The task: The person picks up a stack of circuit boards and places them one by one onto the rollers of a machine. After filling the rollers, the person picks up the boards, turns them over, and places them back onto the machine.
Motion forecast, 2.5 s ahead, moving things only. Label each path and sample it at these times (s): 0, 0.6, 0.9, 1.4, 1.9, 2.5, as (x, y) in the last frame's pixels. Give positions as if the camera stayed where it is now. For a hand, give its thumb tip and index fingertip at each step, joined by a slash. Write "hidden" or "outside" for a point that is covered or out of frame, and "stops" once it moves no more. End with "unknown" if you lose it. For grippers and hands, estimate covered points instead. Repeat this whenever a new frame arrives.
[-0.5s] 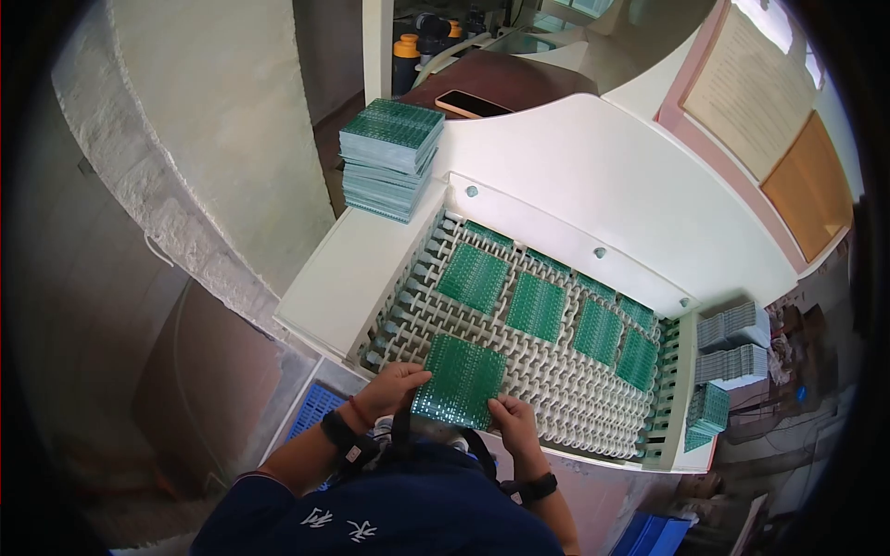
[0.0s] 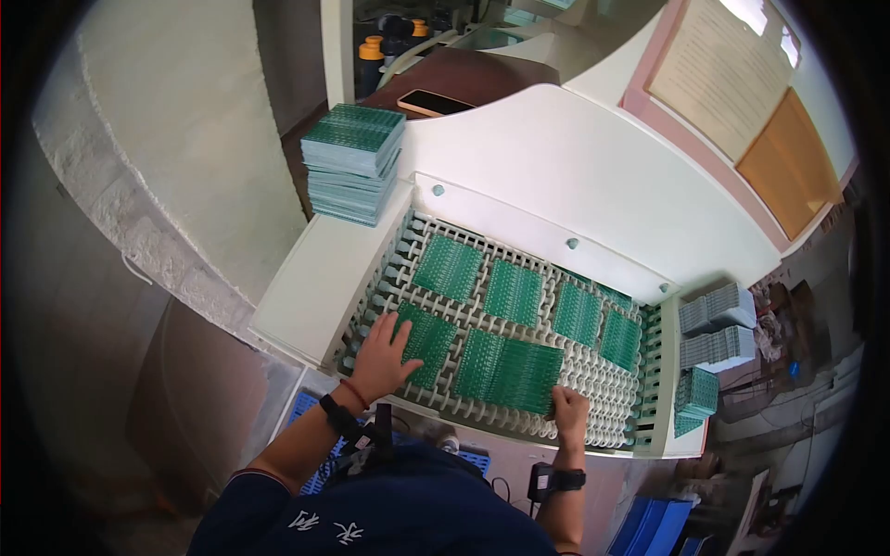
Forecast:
green circuit board: (423, 345) (452, 319) stops
green circuit board: (483, 366) (513, 341) stops
green circuit board: (528, 377) (575, 359) stops
stack of green circuit boards: (353, 138) (353, 138) (353, 138) (353, 137) (351, 141) (342, 172)
left hand: (415, 361)/(406, 325) (448, 320)/(427, 272) (390, 173)/(363, 135) (353, 174)/(333, 134) (334, 135)/(336, 155) (313, 173)/(324, 188)
right hand: (556, 389)/(549, 396) (572, 400)/(574, 396) (566, 397)/(566, 392) (573, 411)/(572, 408) (566, 409)/(565, 405) (555, 408)/(554, 404)

